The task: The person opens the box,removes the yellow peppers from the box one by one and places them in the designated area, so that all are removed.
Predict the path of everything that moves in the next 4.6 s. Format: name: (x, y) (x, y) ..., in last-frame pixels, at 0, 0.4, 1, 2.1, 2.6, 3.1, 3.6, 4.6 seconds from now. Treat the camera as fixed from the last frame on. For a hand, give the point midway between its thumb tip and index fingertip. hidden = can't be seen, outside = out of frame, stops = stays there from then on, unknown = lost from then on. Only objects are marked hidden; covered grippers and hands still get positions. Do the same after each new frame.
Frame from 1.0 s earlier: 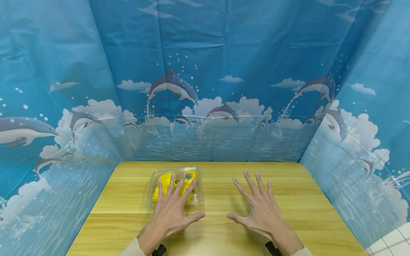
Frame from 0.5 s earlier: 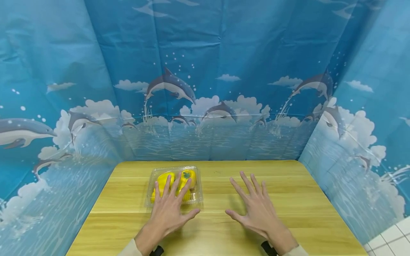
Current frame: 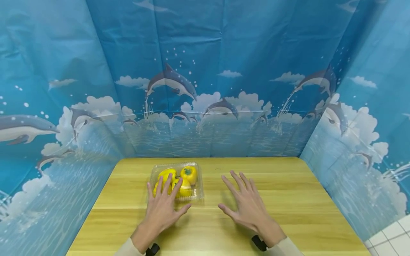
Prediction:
clear plastic clamshell box: (176, 183) (176, 184) (182, 187) (191, 191) (194, 192) (198, 195) (202, 196) (215, 201)
yellow bell pepper: (184, 189) (184, 189) (190, 192) (199, 197) (202, 198) (205, 200) (209, 202) (223, 207)
left hand: (192, 191) (190, 191) (195, 195) (203, 199) (205, 201) (204, 202) (198, 201) (201, 208)
right hand: (227, 190) (220, 191) (208, 196) (215, 201) (217, 202) (222, 204) (227, 205) (241, 210)

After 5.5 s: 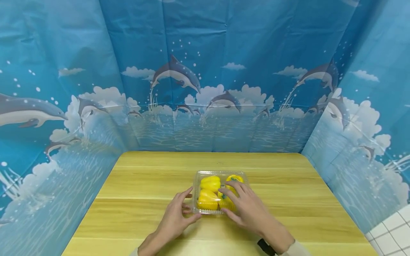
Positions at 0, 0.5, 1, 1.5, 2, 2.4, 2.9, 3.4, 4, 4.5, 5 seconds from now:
yellow bell pepper: (226, 198) (231, 201) (235, 204) stops
left hand: (204, 202) (202, 205) (202, 207) (202, 208) (203, 209) (201, 210) (201, 209) (202, 205) stops
right hand: (226, 200) (207, 205) (202, 210) (203, 213) (205, 215) (204, 212) (205, 213) (209, 212) (215, 211) (224, 210) (233, 211)

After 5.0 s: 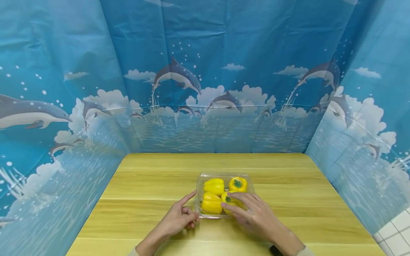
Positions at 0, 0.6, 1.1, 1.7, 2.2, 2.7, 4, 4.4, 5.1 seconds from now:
right hand: (235, 211) (243, 208) (247, 205) (248, 205) (253, 200) (252, 186) (256, 166) (260, 160) (256, 163)

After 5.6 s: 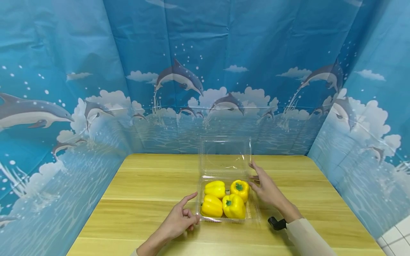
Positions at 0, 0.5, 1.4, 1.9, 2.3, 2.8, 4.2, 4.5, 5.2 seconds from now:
left hand: (205, 205) (205, 205) (206, 205) (205, 204) (210, 200) (216, 197) stops
right hand: (257, 171) (254, 175) (254, 177) (253, 177) (253, 177) (251, 180) (234, 197) (232, 199) (232, 205)

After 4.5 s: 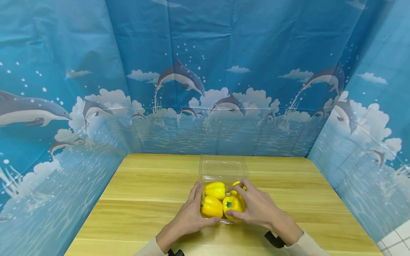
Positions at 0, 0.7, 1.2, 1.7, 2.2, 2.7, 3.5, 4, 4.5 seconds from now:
yellow bell pepper: (233, 208) (233, 207) (233, 208) (234, 208) (234, 206) (235, 205) (238, 199) (241, 194) (245, 190)
right hand: (233, 201) (232, 206) (233, 207) (234, 206) (235, 205) (236, 204) (240, 197) (243, 192) (248, 187)

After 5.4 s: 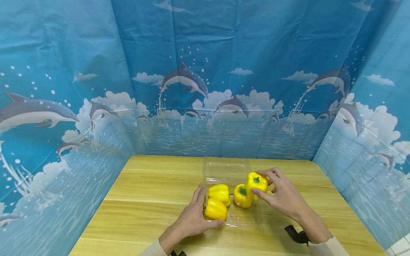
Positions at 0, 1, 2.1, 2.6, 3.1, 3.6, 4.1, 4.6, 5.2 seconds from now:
yellow bell pepper: (257, 185) (265, 183) (269, 187) (270, 190) stops
right hand: (260, 181) (269, 179) (273, 183) (273, 186) (273, 187) (272, 188) (272, 188) (271, 186) (269, 184)

